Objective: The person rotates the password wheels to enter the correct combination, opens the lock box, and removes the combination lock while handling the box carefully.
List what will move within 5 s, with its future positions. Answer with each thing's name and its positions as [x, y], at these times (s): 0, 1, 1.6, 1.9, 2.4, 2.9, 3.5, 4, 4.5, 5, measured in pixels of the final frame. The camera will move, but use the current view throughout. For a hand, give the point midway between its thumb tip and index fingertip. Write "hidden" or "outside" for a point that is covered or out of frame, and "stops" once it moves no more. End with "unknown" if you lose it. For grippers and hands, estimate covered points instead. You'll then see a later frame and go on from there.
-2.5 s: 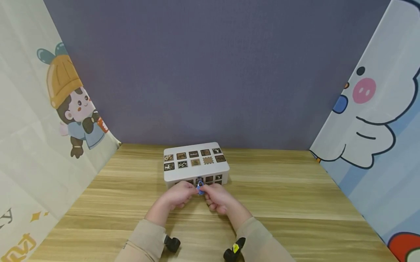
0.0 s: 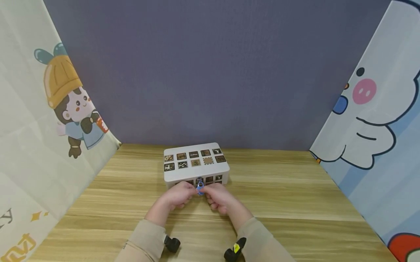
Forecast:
right hand: [201, 194] [201, 195] [201, 194] [201, 194] [201, 193] [206, 190] [207, 187] [207, 190] [203, 193] [201, 194]

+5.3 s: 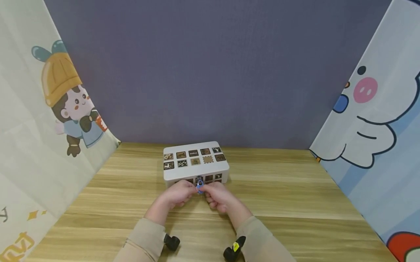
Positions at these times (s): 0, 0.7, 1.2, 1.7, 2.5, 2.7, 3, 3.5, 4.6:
right hand: [201, 193] [201, 193] [202, 192] [204, 190] [210, 183] [211, 181] [212, 181] [212, 182] [207, 192]

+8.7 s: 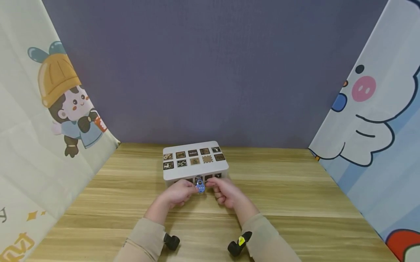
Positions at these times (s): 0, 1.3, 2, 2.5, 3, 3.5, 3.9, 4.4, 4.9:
right hand: [207, 185] [203, 192] [203, 192] [204, 191] [203, 191] [205, 189] [209, 182] [207, 184] [205, 190]

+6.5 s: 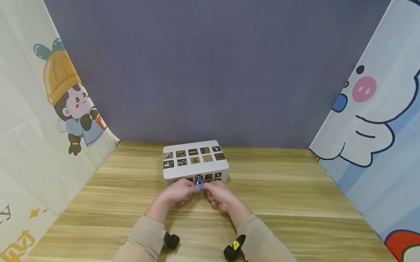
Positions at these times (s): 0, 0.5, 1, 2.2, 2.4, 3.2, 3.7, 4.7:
right hand: [205, 191] [203, 191] [204, 191] [212, 182] [212, 181] [207, 189] [203, 191] [203, 191]

